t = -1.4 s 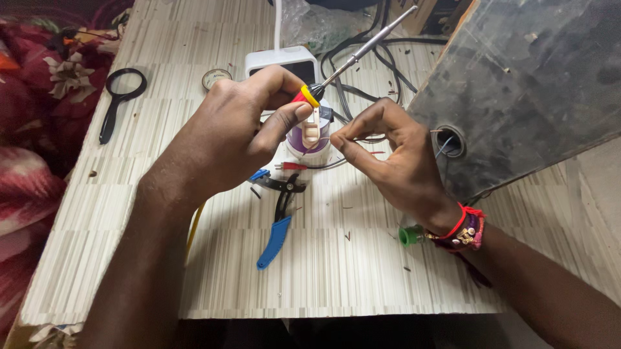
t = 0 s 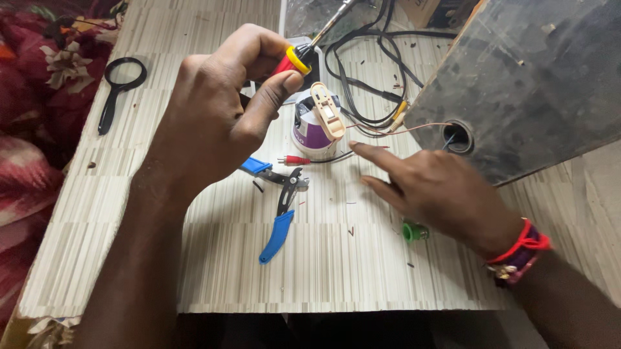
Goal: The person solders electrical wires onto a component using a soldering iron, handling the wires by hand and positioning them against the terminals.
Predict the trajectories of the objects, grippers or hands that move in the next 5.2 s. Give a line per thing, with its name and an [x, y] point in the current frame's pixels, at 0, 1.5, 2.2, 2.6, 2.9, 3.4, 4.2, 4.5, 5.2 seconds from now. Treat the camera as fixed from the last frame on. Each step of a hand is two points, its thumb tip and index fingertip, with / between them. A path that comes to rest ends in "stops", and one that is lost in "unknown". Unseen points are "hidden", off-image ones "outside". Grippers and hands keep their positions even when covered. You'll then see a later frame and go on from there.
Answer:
soldering iron with red and yellow handle: [303, 55] [289, 54] [288, 56] [289, 57] [287, 55] stops
short black cable with red RCA plug: [314, 162] [384, 217] [386, 210] hidden hidden hidden [392, 212] stops
left hand: [296, 72]/[291, 60] [285, 68]/[274, 52] [283, 71]/[270, 48] [282, 73]/[269, 47] [280, 73]/[265, 49] [280, 70]/[264, 48] stops
right hand: [368, 191]/[363, 153] [388, 207]/[381, 198] [367, 197]/[370, 188] [355, 213]/[362, 202] [353, 208]/[360, 198] [360, 215]/[364, 202] [364, 206]/[345, 203] [365, 208]/[348, 199] [360, 207]/[368, 202]

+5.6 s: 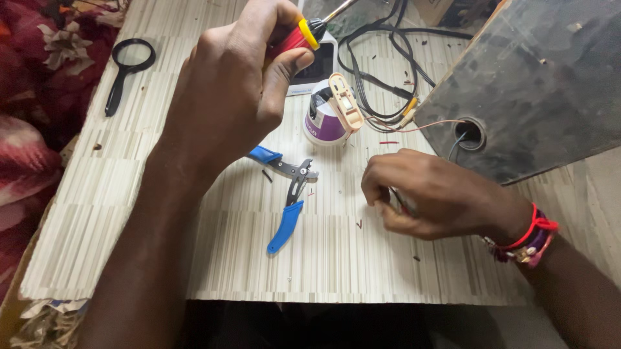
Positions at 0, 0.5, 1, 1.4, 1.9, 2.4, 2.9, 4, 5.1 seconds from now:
soldering iron with red and yellow handle: [315, 30] [295, 44] [238, 102] [209, 81] [243, 89] [247, 91] [251, 93] stops
left hand: [305, 49]/[291, 25] [284, 50]/[282, 31] [224, 113]/[230, 85] [185, 81]/[201, 62] [220, 97]/[244, 69] [214, 97]/[246, 76] [218, 101]/[248, 76] [221, 108]/[249, 78] [222, 108]/[249, 83]
right hand: [384, 210]/[382, 201] [396, 172]/[401, 150] [378, 168]/[396, 141] [366, 170]/[383, 144] [365, 164]/[374, 148] [367, 154]/[387, 143] [365, 148]/[385, 133] [362, 147]/[381, 130] [362, 148]/[378, 131]

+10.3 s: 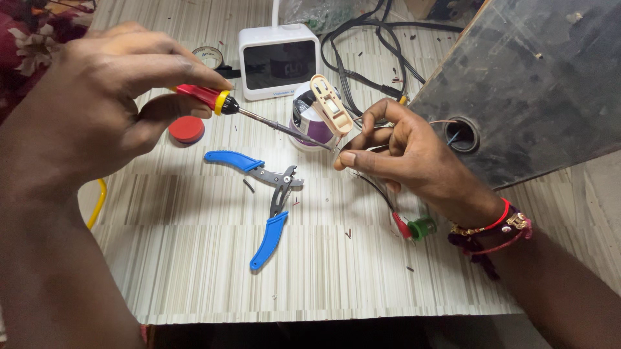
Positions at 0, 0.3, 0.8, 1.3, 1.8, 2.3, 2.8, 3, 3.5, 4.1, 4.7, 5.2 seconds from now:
left hand: [198, 112]/[227, 83] [200, 113]/[226, 82] [202, 117]/[228, 82] [202, 121]/[225, 82] [206, 122]/[226, 82] [208, 128]/[226, 83] [215, 130]/[228, 85] [213, 129]/[227, 83] [209, 128]/[222, 84] stops
right hand: [354, 155]/[364, 137] [353, 155]/[365, 136] [353, 156]/[366, 134] [353, 155]/[365, 136] [354, 155]/[367, 135] [353, 156]/[365, 137] [354, 155]/[367, 135] [354, 156]/[367, 134] [354, 154]/[366, 135] [377, 152]/[378, 142] [376, 147]/[386, 128] [356, 154]/[381, 123]

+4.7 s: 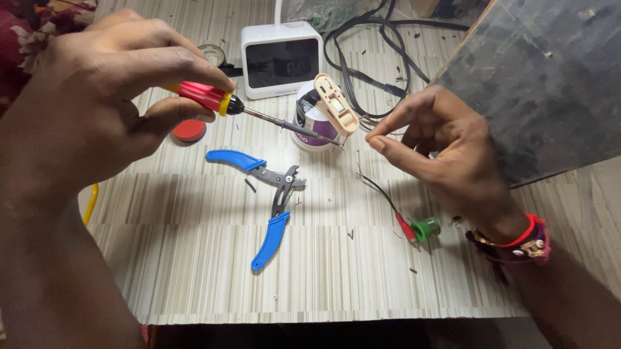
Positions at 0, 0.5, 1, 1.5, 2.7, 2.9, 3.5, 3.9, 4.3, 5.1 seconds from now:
left hand: [214, 121]/[228, 76] [212, 121]/[224, 80] [212, 121]/[223, 80] [213, 122]/[222, 78] [213, 122]/[220, 79] [216, 123]/[221, 80] [213, 121]/[220, 79] [213, 118]/[220, 81] [213, 114]/[218, 81] [212, 108]/[221, 84]
right hand: [381, 144]/[391, 124] [360, 151]/[386, 120] [358, 150]/[381, 118] [359, 148]/[380, 118] [356, 149]/[379, 119] [357, 150]/[380, 121] [360, 153]/[379, 124] [371, 142]/[380, 134] [373, 128]/[358, 102] [376, 136]/[351, 110]

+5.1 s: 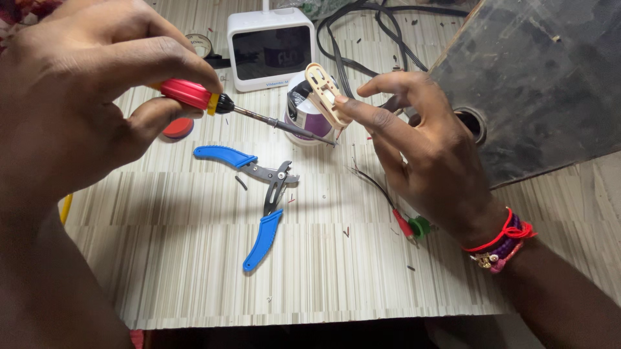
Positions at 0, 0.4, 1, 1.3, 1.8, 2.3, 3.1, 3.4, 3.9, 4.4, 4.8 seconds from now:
soldering iron with red and yellow handle: [222, 104] [219, 103] [214, 108] [212, 106] [206, 99] [210, 100] [211, 97] [210, 97] [207, 90] [215, 92] [219, 93]
short black cable with red RCA plug: [390, 204] [390, 204] [390, 204] [392, 206] [363, 170] [384, 181] [363, 141] [369, 155] [342, 212] stops
left hand: [200, 104]/[208, 79] [198, 105]/[202, 79] [193, 110]/[198, 80] [192, 113]/[197, 81] [189, 113]/[188, 74] [191, 112]/[192, 74] [194, 114]/[195, 68] [192, 113]/[191, 67] [192, 88]/[191, 60] [176, 79]/[205, 64] [186, 79]/[206, 73]
right hand: [371, 131]/[343, 105] [370, 130]/[344, 103] [373, 170]/[392, 165] [365, 198]/[376, 185] [370, 181]/[369, 173] [372, 169]/[365, 170] [376, 143]/[372, 136] [375, 171]/[377, 160] [351, 190]/[344, 188] [343, 190]/[335, 191] [346, 186]/[338, 187]

